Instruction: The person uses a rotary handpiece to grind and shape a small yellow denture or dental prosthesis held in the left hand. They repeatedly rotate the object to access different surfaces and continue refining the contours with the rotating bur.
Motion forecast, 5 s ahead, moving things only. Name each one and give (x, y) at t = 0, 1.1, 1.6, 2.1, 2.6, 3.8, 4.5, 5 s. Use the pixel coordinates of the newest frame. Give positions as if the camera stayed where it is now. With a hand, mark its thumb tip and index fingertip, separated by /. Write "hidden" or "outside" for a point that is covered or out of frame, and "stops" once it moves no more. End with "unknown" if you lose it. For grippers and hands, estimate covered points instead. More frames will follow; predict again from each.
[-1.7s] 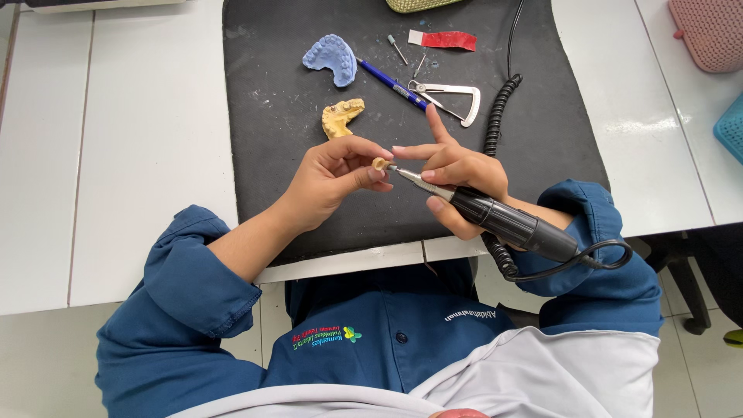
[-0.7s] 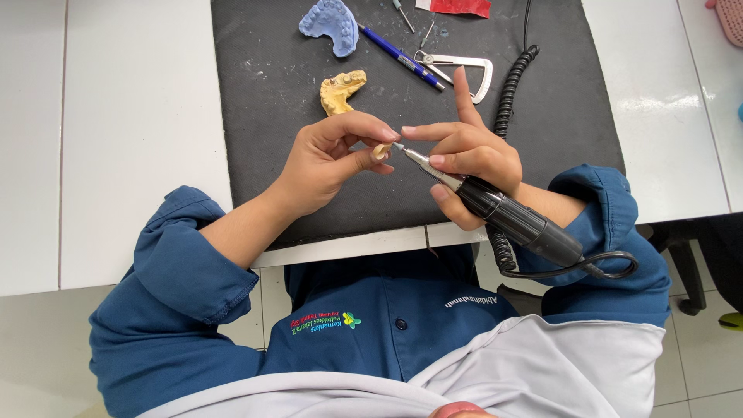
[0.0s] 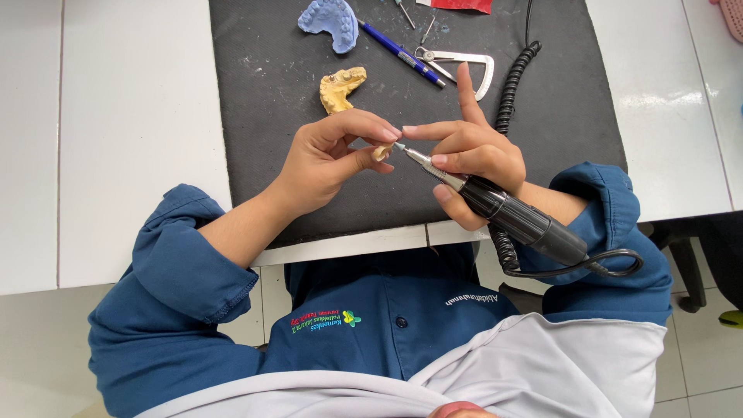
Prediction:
small yellow dental prosthesis: (381, 152) (383, 126) (366, 111) (372, 134) (352, 142) stops
black rotary handpiece with coiled cord: (499, 209) (523, 200) (525, 102) (522, 78) (543, 78) (542, 74) (541, 76) (537, 67)
left hand: (380, 157)/(389, 140) (380, 137)/(388, 121) (364, 120)/(371, 105) (368, 143)/(376, 123) (339, 145)/(353, 131) (339, 140)/(354, 131) (344, 147)/(354, 137) (346, 146)/(354, 130)
right hand: (443, 179)/(441, 161) (465, 166)/(466, 146) (475, 75)/(467, 78) (480, 53)/(471, 55) (502, 49)/(492, 52) (502, 48)/(489, 54) (500, 49)/(486, 55) (498, 46)/(483, 55)

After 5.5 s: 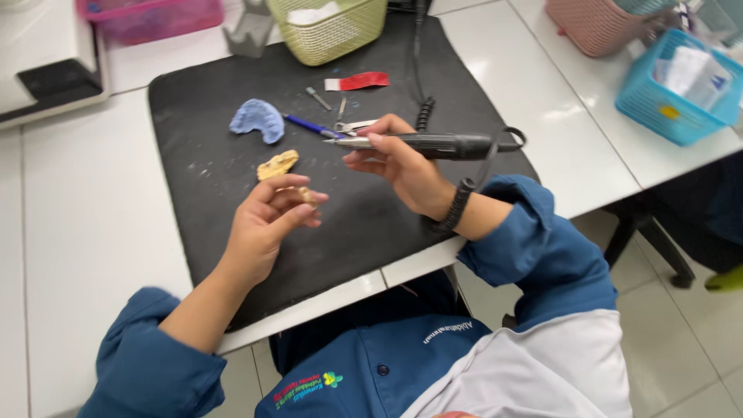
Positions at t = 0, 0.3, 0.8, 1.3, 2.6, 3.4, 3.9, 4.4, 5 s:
small yellow dental prosthesis: (306, 196) (305, 196) (307, 209) (309, 217) (309, 220) stops
black rotary handpiece with coiled cord: (418, 145) (410, 171) (413, 187) (411, 197) (410, 207) (410, 215) stops
left hand: (304, 208)/(304, 180) (303, 206)/(306, 184) (298, 203)/(306, 198) (299, 203)/(308, 205) stops
right hand: (376, 135)/(368, 136) (364, 168)/(348, 155) (359, 194)/(345, 179) (353, 206)/(342, 195) (356, 219)/(342, 206) (356, 223)/(341, 210) stops

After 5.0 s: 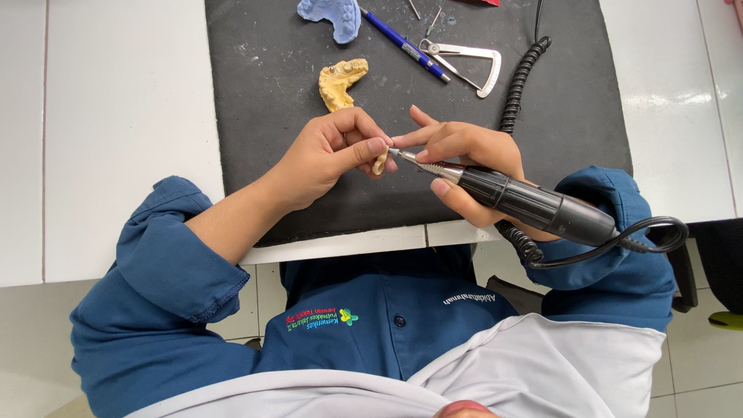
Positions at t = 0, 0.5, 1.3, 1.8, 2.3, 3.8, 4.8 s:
small yellow dental prosthesis: (380, 161) (376, 160) (374, 159) (374, 160) (375, 158) (382, 144) (377, 148)
left hand: (379, 144)/(385, 145) (378, 141)/(384, 148) (377, 139)/(383, 146) (376, 139)/(384, 145) (376, 139)/(383, 142) (378, 144)/(390, 131) (370, 142)/(385, 129)

